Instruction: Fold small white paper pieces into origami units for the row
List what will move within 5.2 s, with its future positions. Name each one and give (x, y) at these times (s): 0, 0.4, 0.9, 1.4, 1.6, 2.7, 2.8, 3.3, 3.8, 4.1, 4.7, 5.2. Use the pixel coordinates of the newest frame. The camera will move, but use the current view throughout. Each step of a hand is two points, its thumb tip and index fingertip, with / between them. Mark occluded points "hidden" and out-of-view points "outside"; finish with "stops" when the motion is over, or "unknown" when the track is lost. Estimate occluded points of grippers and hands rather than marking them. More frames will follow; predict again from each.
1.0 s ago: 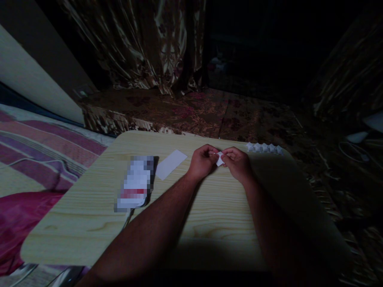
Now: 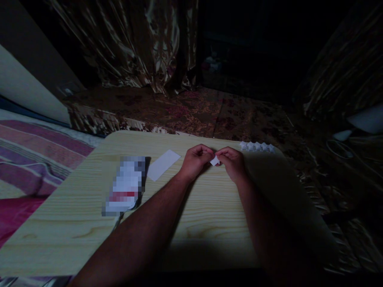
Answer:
left hand: (215, 155)/(213, 154) (214, 155)/(210, 147) (214, 156)/(209, 148) (214, 157)/(209, 151) (214, 157)/(210, 150) (218, 157)/(213, 157) (218, 157)/(213, 157) (219, 158)/(214, 158) stops

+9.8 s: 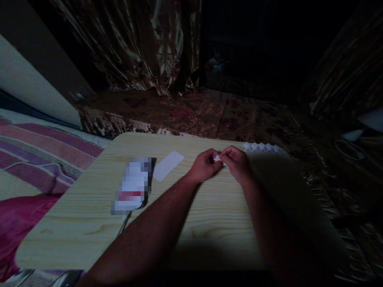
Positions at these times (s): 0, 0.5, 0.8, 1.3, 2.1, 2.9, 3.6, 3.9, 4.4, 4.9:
left hand: (223, 163)/(220, 160) (219, 157)/(215, 148) (219, 157)/(215, 149) (219, 156)/(218, 153) (219, 157)/(218, 154) (216, 156)/(216, 154) (219, 156)/(215, 148) stops

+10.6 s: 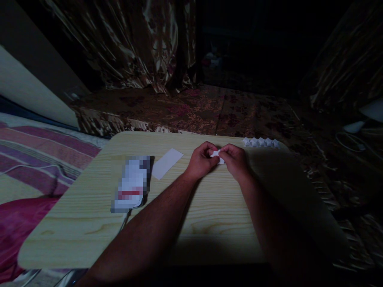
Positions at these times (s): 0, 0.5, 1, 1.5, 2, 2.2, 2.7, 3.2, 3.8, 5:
small folded white paper piece: (217, 155) (215, 153) (215, 153) (213, 151) (212, 150) (211, 149) (210, 148) (212, 149) (213, 150) (215, 152)
left hand: (222, 159)/(217, 152) (219, 157)/(215, 150) (218, 156)/(214, 149) (216, 155)/(212, 147) (215, 154)/(211, 146) (213, 153)/(210, 145) (214, 153)/(210, 143) (216, 153)/(211, 143) (214, 153)/(211, 144) (217, 156)/(214, 146)

